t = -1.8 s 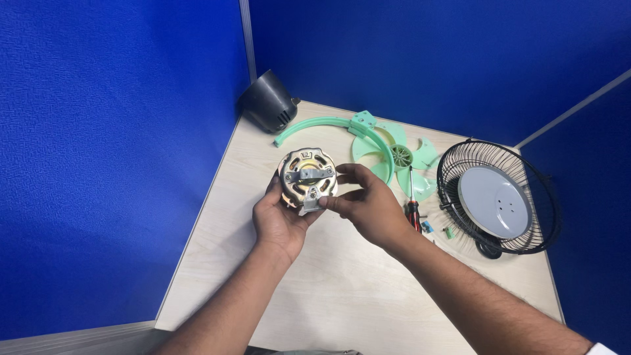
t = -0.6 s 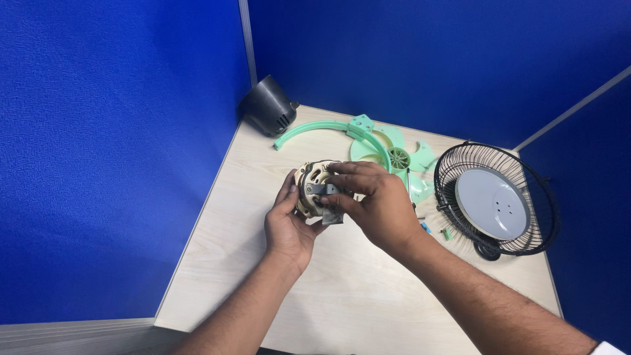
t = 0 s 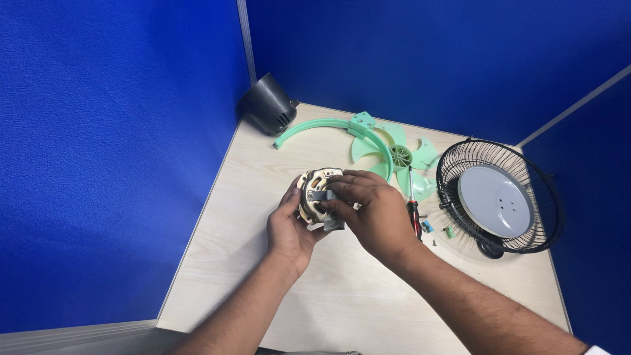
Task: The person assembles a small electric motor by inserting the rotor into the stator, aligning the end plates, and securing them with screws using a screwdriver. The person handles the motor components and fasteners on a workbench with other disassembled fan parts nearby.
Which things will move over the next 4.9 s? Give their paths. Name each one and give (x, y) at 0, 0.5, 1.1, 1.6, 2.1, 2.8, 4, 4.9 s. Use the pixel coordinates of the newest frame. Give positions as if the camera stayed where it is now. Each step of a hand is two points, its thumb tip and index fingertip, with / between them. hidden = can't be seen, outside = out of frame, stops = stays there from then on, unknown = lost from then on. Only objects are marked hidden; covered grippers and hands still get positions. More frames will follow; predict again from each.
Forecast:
metal electric fan motor: (321, 197) (328, 199) (327, 199) (324, 196) (327, 192) (324, 192) (314, 204) (324, 215)
left hand: (294, 192)/(305, 177) (297, 193)/(310, 180) (294, 193)/(311, 182) (288, 191)/(306, 176) (297, 185)/(306, 174) (296, 185)/(304, 172) (280, 194)/(302, 183) (290, 208)/(321, 206)
right hand: (329, 204)/(330, 186) (335, 205)/(337, 190) (331, 204)/(338, 194) (329, 201)/(341, 189) (332, 196)/(344, 181) (328, 197)/(337, 186) (317, 224)/(318, 192) (354, 206)/(338, 213)

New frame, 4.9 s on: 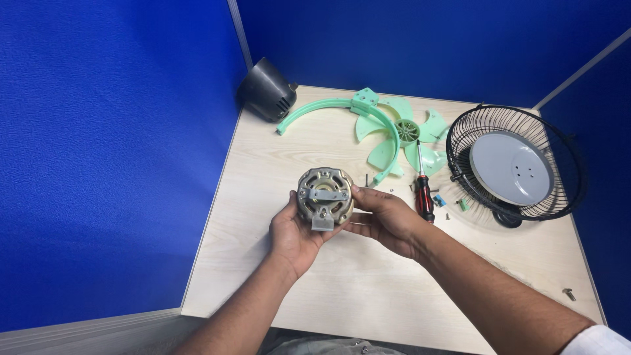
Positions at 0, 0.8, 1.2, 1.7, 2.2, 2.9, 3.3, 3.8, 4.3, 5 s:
metal electric fan motor: (325, 197) (321, 177) (326, 174) (329, 169) (337, 172) (335, 178) (333, 179) (327, 182) (344, 199) (336, 207)
left hand: (291, 193)/(322, 189) (290, 175)/(319, 166) (290, 170)/(321, 162) (293, 166)/(324, 160) (301, 167)/(332, 161) (301, 170)/(331, 162) (299, 171)/(332, 163) (293, 176)/(321, 172) (315, 182)/(341, 194) (321, 173)/(341, 189)
right hand: (355, 186)/(339, 194) (361, 187)/(360, 167) (353, 179)/(345, 164) (356, 171)/(354, 165) (344, 176)/(347, 161) (345, 188)/(346, 171) (344, 189)/(345, 170) (371, 166)/(363, 153) (373, 187)/(353, 197) (352, 201)/(356, 186)

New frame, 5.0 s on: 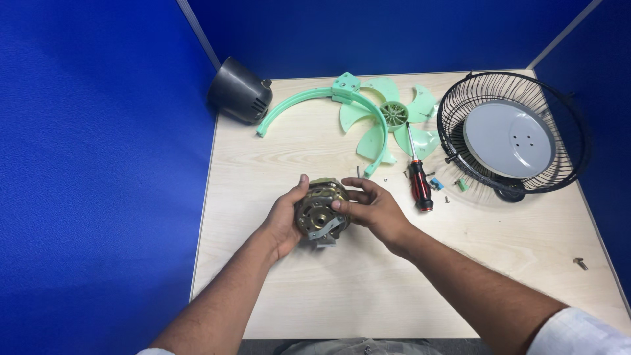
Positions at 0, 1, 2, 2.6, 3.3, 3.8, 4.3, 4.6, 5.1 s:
metal electric fan motor: (323, 210) (318, 198) (310, 192) (305, 189) (304, 182) (309, 181) (318, 171) (313, 164) (292, 179)
long thin metal screw: (358, 172) (358, 172) (353, 171) (336, 161) (324, 150) (313, 141) (337, 130) (343, 135) (353, 145)
left hand: (302, 177)/(328, 188) (296, 178)/(300, 174) (276, 173)/(301, 179) (276, 165)/(303, 174) (274, 159)/(306, 168) (288, 155)/(317, 163) (282, 152)/(318, 160) (265, 140)/(313, 151) (255, 157)/(295, 150)
right hand: (337, 204)/(342, 183) (374, 186)/(378, 168) (356, 178)/(352, 167) (324, 167)/(325, 179) (329, 155)/(329, 174) (305, 188)/(307, 153) (327, 150)/(333, 146) (322, 154)/(326, 135) (335, 165)/(335, 160)

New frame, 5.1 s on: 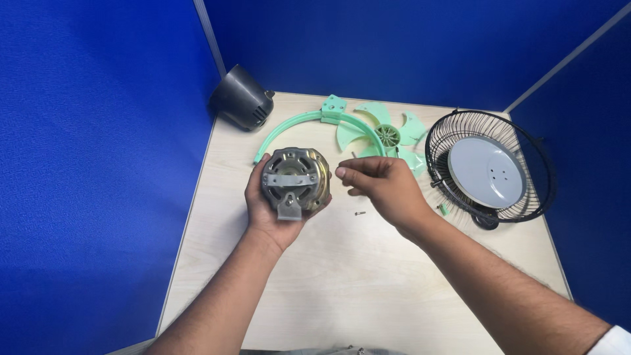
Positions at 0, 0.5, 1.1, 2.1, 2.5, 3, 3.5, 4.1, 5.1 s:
metal electric fan motor: (295, 181) (290, 192) (300, 194) (320, 188) (297, 194) (306, 196) (312, 198) (313, 202) (319, 211)
long thin metal screw: (354, 155) (339, 160) (346, 165) (358, 167) (359, 182) (350, 179) (349, 178) (348, 178) hidden
left hand: (262, 157)/(300, 154) (263, 173)/(305, 168) (266, 163)/(310, 166) (282, 168)/(321, 166) (264, 183)/(299, 174) (274, 181)/(308, 176) (277, 180)/(311, 177) (281, 181)/(309, 179) (288, 189)/(315, 187)
right hand: (338, 169)/(338, 167) (322, 178)/(319, 178) (334, 179)/(328, 180) (328, 198)/(346, 182) (363, 184)/(349, 180) (356, 185)/(345, 183) (346, 188)/(339, 194) (363, 174)/(350, 179) (342, 184)/(340, 185)

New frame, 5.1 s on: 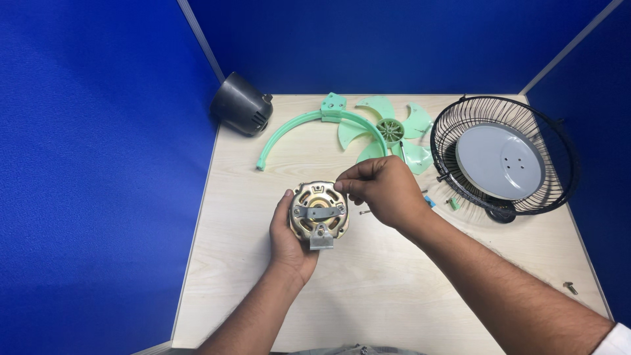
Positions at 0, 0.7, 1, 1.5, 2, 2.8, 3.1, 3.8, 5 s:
left hand: (286, 192)/(313, 188) (290, 198)/(317, 194) (288, 197)/(315, 192) (286, 196)/(313, 191) (280, 198)/(301, 188) (279, 200)/(298, 188) (279, 199)/(298, 188) (280, 200)/(308, 193) (279, 198)/(303, 186)
right hand: (338, 185)/(337, 186) (339, 188)/(335, 193) (336, 187)/(336, 191) (338, 188)/(335, 187) (339, 194)/(338, 196) (335, 198)/(342, 203) (339, 198)/(339, 209) (346, 193)/(341, 197) (340, 187)/(342, 189)

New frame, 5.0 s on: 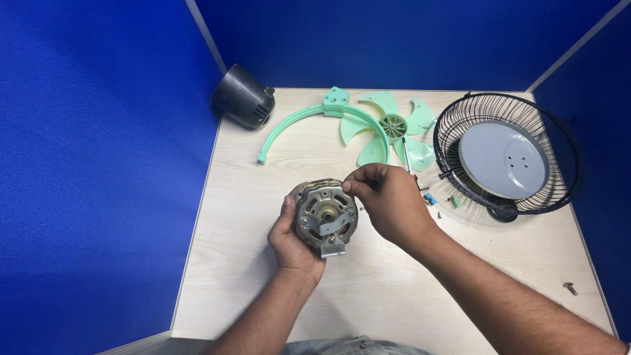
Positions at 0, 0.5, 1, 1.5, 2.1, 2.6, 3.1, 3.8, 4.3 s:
metal electric fan motor: (325, 214) (325, 213) (326, 210) (333, 215) (341, 220) (329, 219) (331, 204) (325, 205) (325, 201)
long thin metal screw: hidden hidden (346, 169) (308, 187) hidden hidden hidden hidden hidden
left hand: (283, 194)/(308, 183) (285, 194)/(314, 187) (285, 192)/(312, 187) (291, 191)/(322, 189) (301, 194)/(328, 193) (310, 181)/(335, 190) (319, 174)/(332, 184) (333, 181)/(331, 190) (328, 199)/(319, 179)
right hand: (345, 185)/(348, 187) (347, 188)/(346, 186) (353, 167)/(349, 165) (314, 183)/(313, 182) (319, 194)/(317, 192) (337, 198)/(332, 192) (345, 193)/(341, 195) (327, 198)/(339, 192) (323, 213)/(341, 180)

